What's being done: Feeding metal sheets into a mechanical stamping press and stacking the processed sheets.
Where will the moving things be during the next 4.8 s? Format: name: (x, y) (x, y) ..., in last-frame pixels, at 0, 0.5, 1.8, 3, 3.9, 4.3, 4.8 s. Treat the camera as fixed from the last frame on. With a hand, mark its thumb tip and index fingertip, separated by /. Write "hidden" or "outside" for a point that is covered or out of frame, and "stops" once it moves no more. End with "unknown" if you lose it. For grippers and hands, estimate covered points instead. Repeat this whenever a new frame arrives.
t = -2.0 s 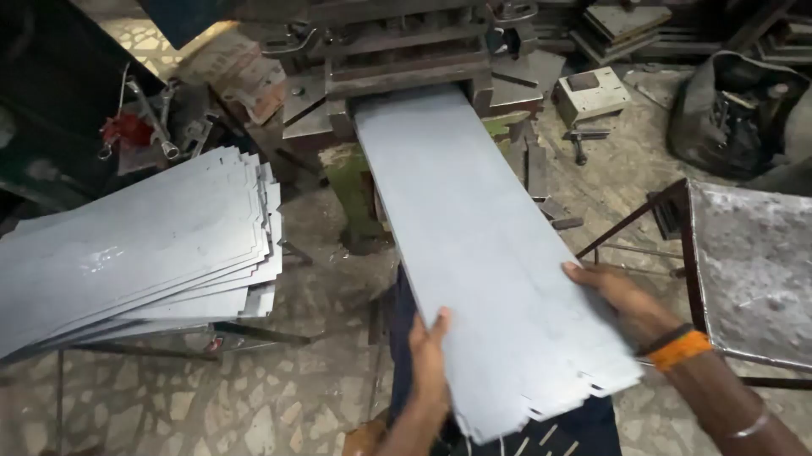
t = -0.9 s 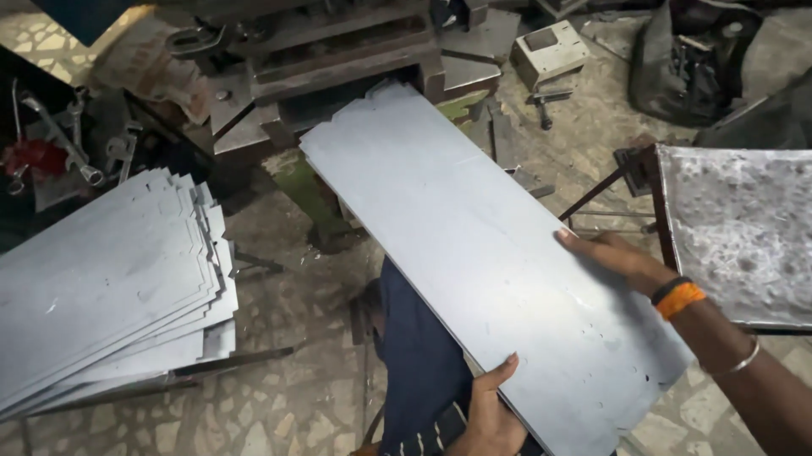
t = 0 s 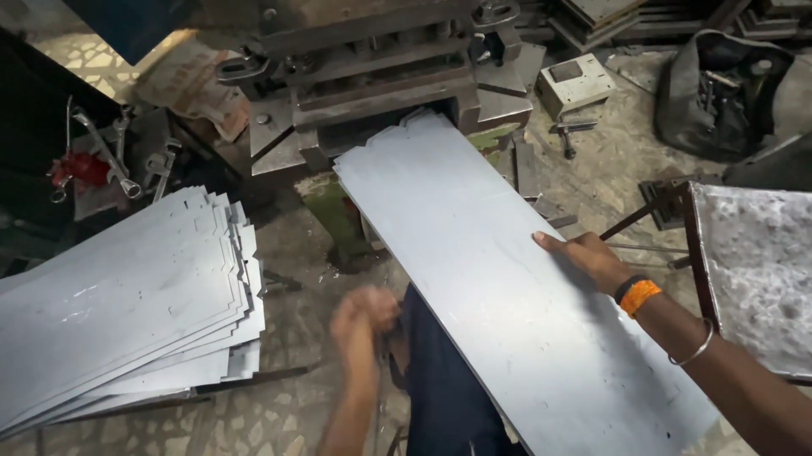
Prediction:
bundle of notched metal sheets: (514, 291) (531, 306) (802, 292) outside (801, 292) (795, 288) (803, 255)
left hand: (375, 303)/(376, 290) (422, 245)/(418, 248) (797, 321)/(800, 281) (798, 315)/(810, 280) (789, 311)/(793, 277) (696, 259)/(705, 231) (485, 186)/(488, 161)
right hand: (540, 237)/(572, 265) (564, 247)/(583, 268) outside outside outside outside (797, 262)/outside

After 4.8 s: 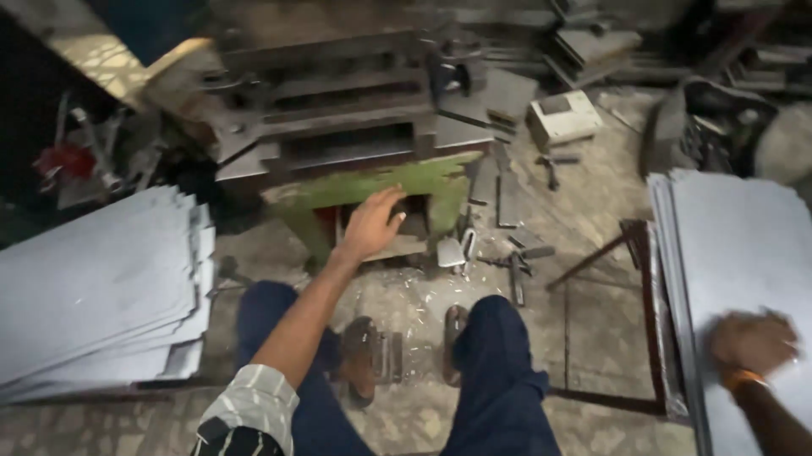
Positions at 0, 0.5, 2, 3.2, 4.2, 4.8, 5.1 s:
punched metal sheet: (76, 279) (76, 279) (153, 304) (369, 246) (367, 222) (357, 223) (351, 180)
left hand: (398, 219)/(402, 193) (200, 224)/(202, 226) (51, 377)/(23, 392) (231, 331)/(231, 291) (225, 298)/(244, 272) (206, 276)/(231, 254) (224, 209)/(233, 194)
right hand: (742, 311)/(773, 321) (282, 232)/(286, 231) (159, 328)/(172, 338) (374, 291)/(376, 266) (363, 280)/(372, 258) (347, 256)/(348, 240) (336, 179)/(348, 168)

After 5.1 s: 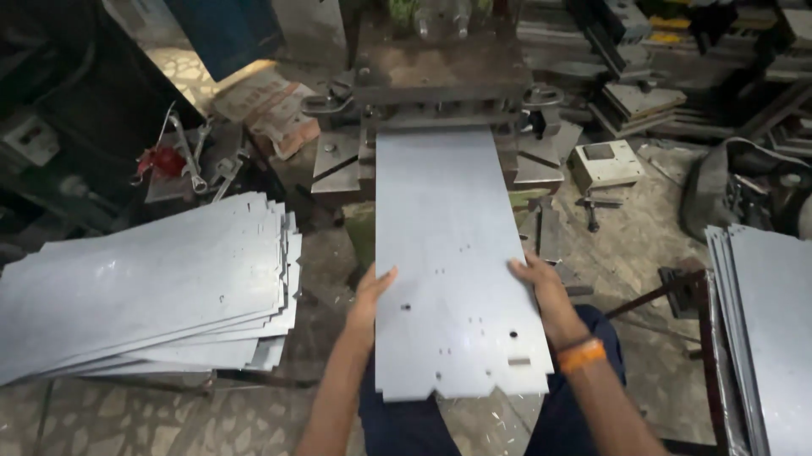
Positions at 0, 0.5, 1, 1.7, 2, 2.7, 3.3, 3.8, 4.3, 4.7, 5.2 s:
punched metal sheet: (450, 241) (448, 173) (451, 167) (447, 174) (450, 178) (446, 327) (456, 342) (456, 328) (437, 278) (437, 270) (437, 270)
punched metal sheet: (140, 279) (140, 279) (140, 279) (140, 279) (140, 279) (140, 279) (140, 279) (140, 279) (140, 279) (140, 279) (183, 288)
left hand: (395, 272)/(394, 255) (403, 198)/(398, 191) (407, 191)/(398, 187) (404, 196)/(394, 199) (408, 200)/(402, 204) (411, 344)/(400, 329) (422, 361)/(412, 342) (418, 354)/(413, 335) (383, 300)/(384, 284) (272, 246)/(271, 239) (299, 313)/(280, 290)
right hand: (511, 263)/(511, 251) (492, 186)/(496, 182) (506, 184)/(509, 181) (497, 187)/(502, 183) (502, 196)/(507, 193) (490, 318)/(495, 300) (501, 335)/(505, 322) (517, 342)/(517, 318) (490, 274)/(498, 262) (399, 265)/(389, 240) (311, 289)/(329, 283)

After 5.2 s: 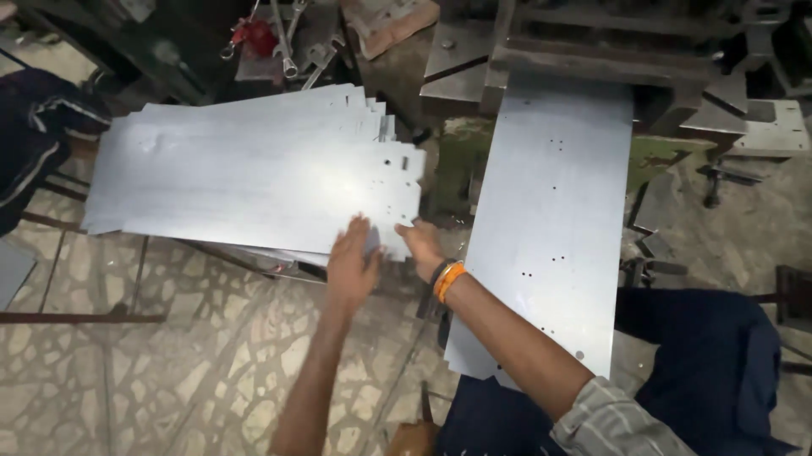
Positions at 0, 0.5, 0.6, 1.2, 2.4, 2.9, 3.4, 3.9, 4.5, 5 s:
punched metal sheet: (260, 190) (341, 280) (359, 290) (540, 293) (574, 132) (567, 131) (572, 128) (567, 133) (549, 268) (542, 312)
left hand: (383, 250)/(368, 221) (312, 326)/(305, 302) (322, 339)/(314, 310) (477, 292)/(482, 267) (515, 131)/(514, 124) (515, 131)/(502, 131) (519, 129)/(512, 128) (516, 130)/(506, 129) (498, 280)/(496, 255) (483, 363)/(485, 338)
right hand: (397, 226)/(414, 222) (519, 394)/(491, 399) (587, 396)/(555, 398) (642, 383)/(644, 333) (652, 154)/(659, 141) (652, 158)/(655, 147) (649, 158)/(655, 145) (642, 161)/(649, 148) (640, 330)/(625, 292) (622, 387)/(631, 351)

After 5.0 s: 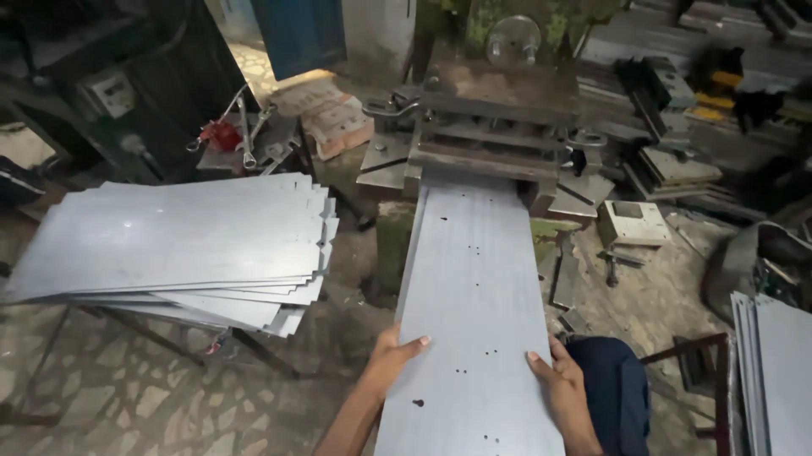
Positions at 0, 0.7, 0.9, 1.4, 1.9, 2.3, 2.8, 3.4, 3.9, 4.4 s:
punched metal sheet: (476, 323) (466, 298) (467, 304) (466, 321) (475, 301) stops
punched metal sheet: (178, 234) (178, 234) (178, 234) (178, 234) (178, 234) (228, 261) (306, 299) (475, 318) (492, 247) (496, 193)
left hand: (421, 344)/(424, 331) (409, 316)/(407, 296) (409, 330)/(406, 304) (408, 360)/(408, 337) (289, 228)/(258, 214) (294, 271)/(263, 261) (283, 332)/(271, 310) (420, 320)/(415, 303) (423, 216)/(445, 214) (462, 190)/(452, 183)
right hand: (533, 359)/(540, 336) (516, 323)/(515, 317) (521, 333)/(518, 334) (519, 361)/(514, 362) (381, 285)/(386, 270) (345, 281)/(353, 279) (496, 331)/(466, 345) (549, 359)/(553, 337) (566, 270)/(566, 254) (555, 207)/(560, 197)

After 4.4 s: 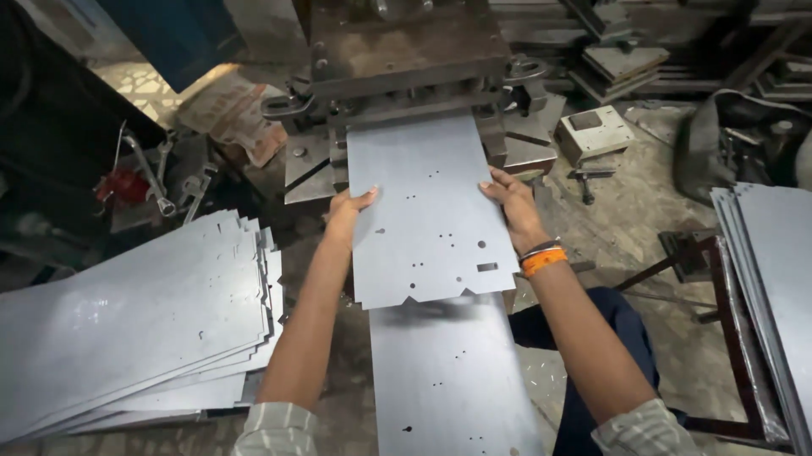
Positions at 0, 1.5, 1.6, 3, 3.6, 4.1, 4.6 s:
punched metal sheet: (421, 177) (429, 196) (432, 239) (422, 307) stops
punched metal sheet: (121, 310) (121, 310) (121, 310) (162, 342) (252, 377) (429, 333) (433, 228)
left hand: (381, 191)/(369, 184) (383, 212)/(374, 201) (382, 251)/(374, 231) (261, 339)/(244, 322) (213, 442)/(194, 433) (385, 378)/(375, 349) (365, 223)/(367, 219)
right hand: (483, 186)/(487, 170) (481, 192)/(487, 177) (485, 226)/(485, 210) (285, 343)/(303, 334) (430, 371)/(408, 384) (501, 372)/(493, 346) (496, 224)/(500, 208)

